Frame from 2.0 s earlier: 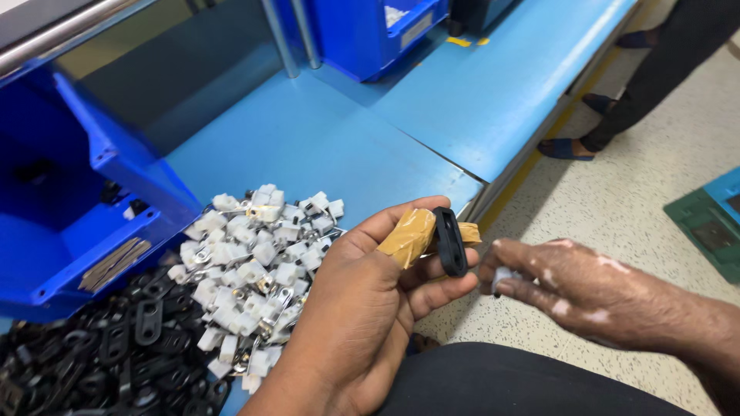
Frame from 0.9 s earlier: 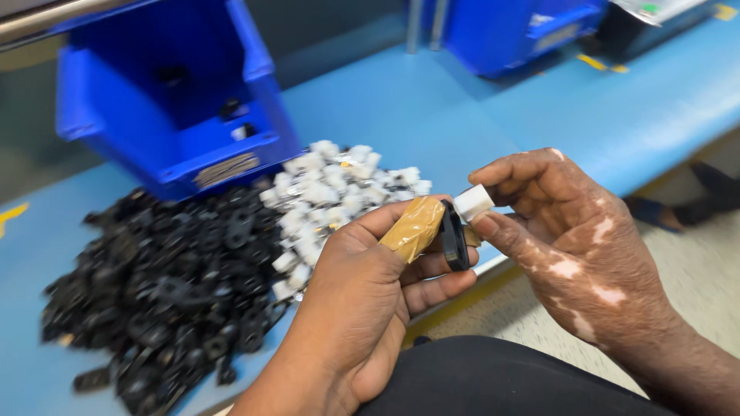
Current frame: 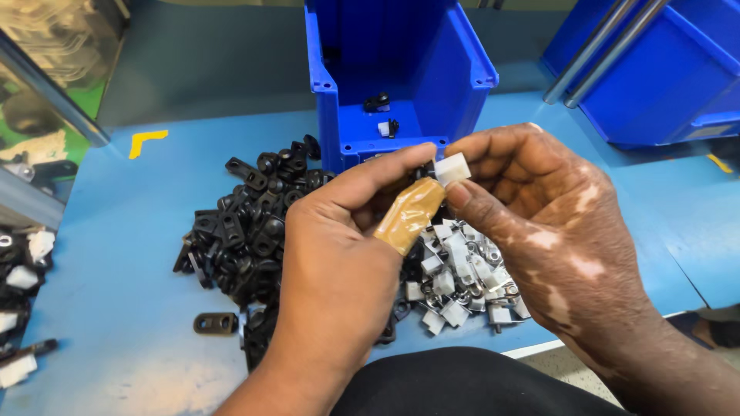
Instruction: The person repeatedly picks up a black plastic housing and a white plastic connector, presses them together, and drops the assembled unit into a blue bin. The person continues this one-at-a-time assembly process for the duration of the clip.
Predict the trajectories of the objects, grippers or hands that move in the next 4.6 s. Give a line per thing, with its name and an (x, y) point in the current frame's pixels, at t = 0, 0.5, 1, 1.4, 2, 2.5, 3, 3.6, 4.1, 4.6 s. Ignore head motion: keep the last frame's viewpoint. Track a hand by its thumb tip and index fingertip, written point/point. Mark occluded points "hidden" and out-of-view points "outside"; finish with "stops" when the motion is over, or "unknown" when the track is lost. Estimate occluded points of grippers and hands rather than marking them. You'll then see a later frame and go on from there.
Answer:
black plastic housing: (425, 173) (411, 190) (477, 175) (594, 83) (545, 92) (476, 192) (487, 166) (545, 209) (423, 84) (423, 84)
white plastic connector: (451, 170) (427, 177) (513, 151) (649, 56) (605, 83) (510, 196) (519, 212) (599, 183) (422, 88) (422, 88)
left hand: (429, 211)/(432, 152) (389, 212)/(399, 169) (463, 157)/(461, 122) (569, 111)/(568, 45) (539, 105)/(503, 87) (461, 227)/(422, 175) (468, 206)/(433, 170) (526, 194)/(482, 152) (407, 246)/(368, 235) (412, 247)/(411, 218)
right hand: (451, 190)/(454, 164) (427, 211)/(450, 157) (503, 180)/(530, 127) (643, 76)/(662, 27) (590, 105)/(574, 85) (522, 243)/(521, 169) (547, 291)/(535, 166) (659, 234)/(570, 137) (452, 217)/(439, 201) (448, 211)/(433, 197)

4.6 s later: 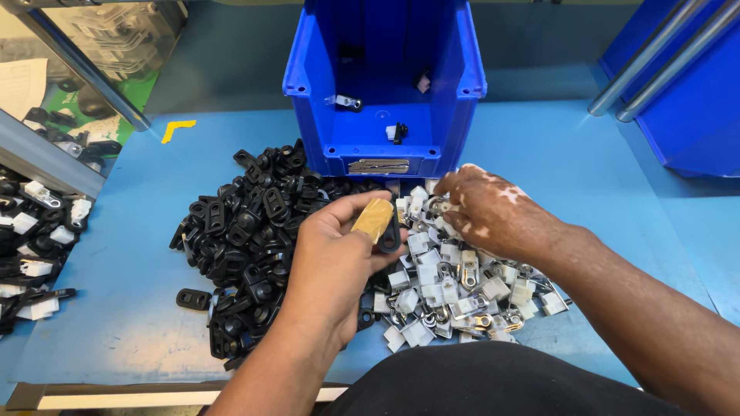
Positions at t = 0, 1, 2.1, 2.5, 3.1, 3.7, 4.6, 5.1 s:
black plastic housing: (390, 231) (446, 204) (478, 185) (486, 201) (505, 174) (505, 166) (541, 146) (467, 122)
white plastic connector: (439, 205) (485, 188) (497, 175) (518, 169) (555, 161) (539, 161) (552, 178) (474, 137)
left hand: (380, 223)/(392, 201) (415, 186)/(435, 173) (451, 199)/(445, 158) (460, 197)/(457, 162) (469, 156)/(456, 135) (487, 117)/(470, 84) (474, 197)/(485, 127) (334, 224)/(326, 204)
right hand: (444, 216)/(438, 200) (482, 211)/(462, 182) (477, 204)/(490, 157) (486, 193)/(516, 143) (498, 170)/(501, 146) (504, 187)/(516, 150) (477, 248)/(550, 157) (454, 209)/(480, 139)

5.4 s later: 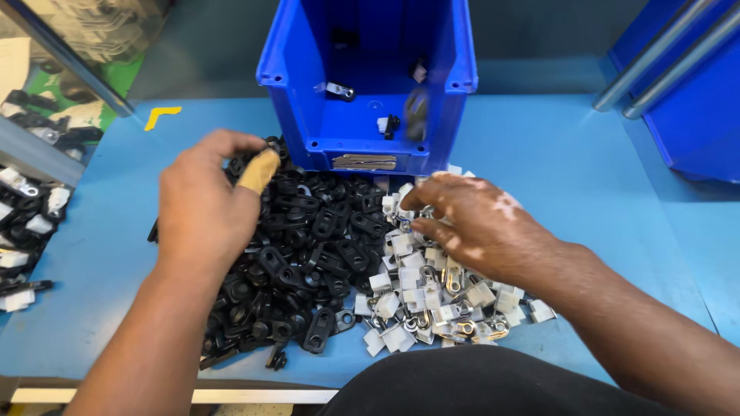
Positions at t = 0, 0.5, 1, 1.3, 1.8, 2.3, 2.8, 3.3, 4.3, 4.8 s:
black plastic housing: (245, 162) (307, 203) (342, 232) (362, 237) (378, 188) (419, 151) (428, 191) (475, 147) (482, 139) (504, 123)
white plastic connector: hidden hidden hidden hidden (419, 180) (440, 135) (458, 151) (524, 128) (479, 168) (502, 163)
left hand: (268, 174)/(255, 161) (293, 201)/(305, 182) (321, 234)/(330, 206) (342, 242)/(351, 214) (361, 217)/(382, 208) (423, 210)/(431, 131) (438, 149)/(421, 107) (440, 166)/(417, 139) (497, 126)/(487, 74) (472, 170)/(479, 114)
right hand: (420, 233)/(413, 217) (375, 266)/(378, 230) (399, 215)/(397, 184) (408, 258)/(407, 240) (429, 212)/(419, 175) (445, 169)/(445, 144) (448, 203)/(490, 144) (480, 172)/(513, 107) (467, 225)/(513, 152) (477, 225)/(556, 152)

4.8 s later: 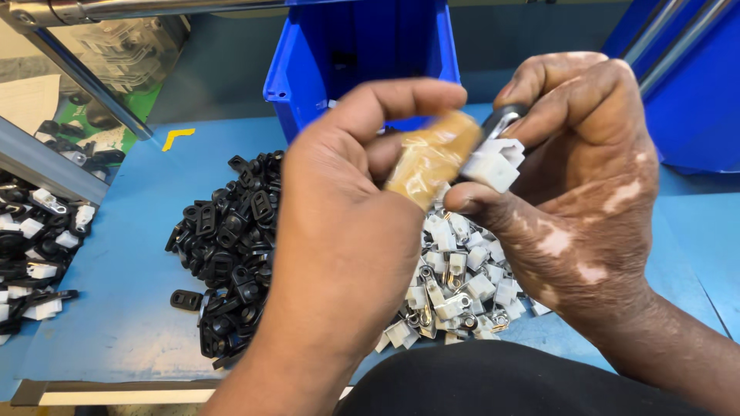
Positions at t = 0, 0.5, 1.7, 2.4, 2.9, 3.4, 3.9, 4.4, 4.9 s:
black plastic housing: (495, 125) (358, 117) stops
white plastic connector: (495, 163) (362, 105) stops
black plastic housing: hidden hidden (417, 180) (455, 179) (503, 182) (572, 153) (619, 153) (632, 89) (546, 139)
white plastic connector: hidden hidden (457, 178) (468, 144) (535, 143) (630, 132) (650, 137) outside (581, 139)
left hand: (451, 164)/(455, 113) (365, 264)/(358, 233) (396, 173)/(426, 181) (446, 183)/(442, 125) (488, 153)/(484, 134) (550, 140)/(542, 109) (551, 161)/(544, 130) (575, 132)/(567, 84) (524, 135)/(521, 77)
right hand: (449, 208)/(520, 141) (443, 221)/(441, 188) (472, 199)/(464, 165) (471, 170)/(468, 136) (528, 181)/(557, 130) (615, 161)/(652, 111) (622, 164)/(673, 106) (682, 94)/(673, 80) (571, 161)/(574, 124)

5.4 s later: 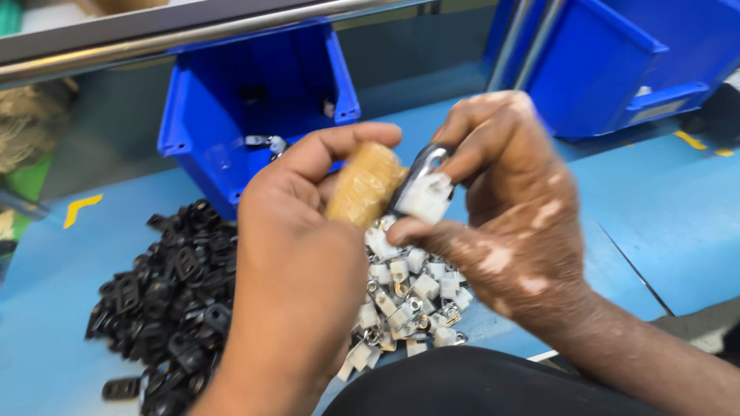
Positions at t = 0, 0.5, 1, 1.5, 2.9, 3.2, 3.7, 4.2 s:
black plastic housing: (417, 178) (388, 290) hidden hidden (243, 124) stops
white plastic connector: (428, 198) (402, 297) hidden hidden (238, 127) stops
black plastic housing: hidden hidden hidden (273, 241) (337, 214) (351, 188) (358, 205) (386, 138)
white plastic connector: hidden hidden hidden hidden (369, 205) (375, 166) (373, 170) (412, 130)
left hand: (383, 185)/(391, 135) (324, 227)/(340, 229) (260, 249)/(267, 222) (239, 261)/(254, 244) (313, 221)/(341, 222) (344, 216)/(334, 174) (331, 190)/(329, 169) (329, 157)/(305, 112)
right hand: (388, 242)/(442, 168) (382, 312)/(390, 265) (332, 253)/(325, 221) (335, 217)/(334, 209) (373, 225)/(363, 193) (368, 187)/(361, 172) (353, 209)/(372, 162) (365, 174)/(413, 126)

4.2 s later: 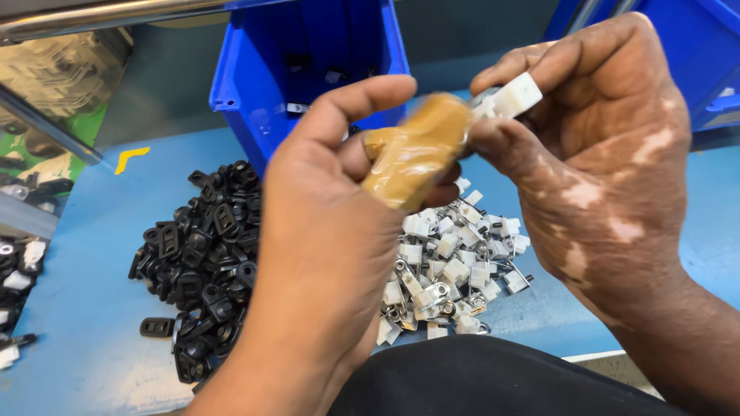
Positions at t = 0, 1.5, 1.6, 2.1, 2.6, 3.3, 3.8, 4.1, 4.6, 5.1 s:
black plastic housing: (483, 104) (441, 134) (448, 127) (431, 169) (424, 179) (355, 59) stops
white plastic connector: (512, 98) (444, 171) (448, 161) (444, 181) (440, 204) (355, 91) hidden hidden hidden hidden
black plastic housing: hidden hidden hidden hidden hidden hidden (338, 201) (369, 203) (392, 188) (381, 182)
white plastic connector: hidden hidden hidden hidden hidden hidden (405, 184) (400, 173) (410, 163) (415, 160)
left hand: (439, 113)/(408, 65) (412, 136)/(405, 105) (405, 146)/(395, 98) (392, 173)/(388, 140) (407, 191)/(390, 149) (256, 213)/(251, 187) (339, 224)/(321, 180) (342, 176)/(350, 159) (351, 190)/(385, 185) (346, 167)/(386, 181)
right hand: (482, 133)/(537, 86) (419, 199)/(463, 118) (402, 210)/(458, 122) (435, 226)/(463, 168) (430, 253)/(449, 194) (438, 194)/(438, 162) (407, 200)/(417, 178) (401, 193)/(414, 158) (426, 185)/(426, 148) (437, 170)/(429, 132)

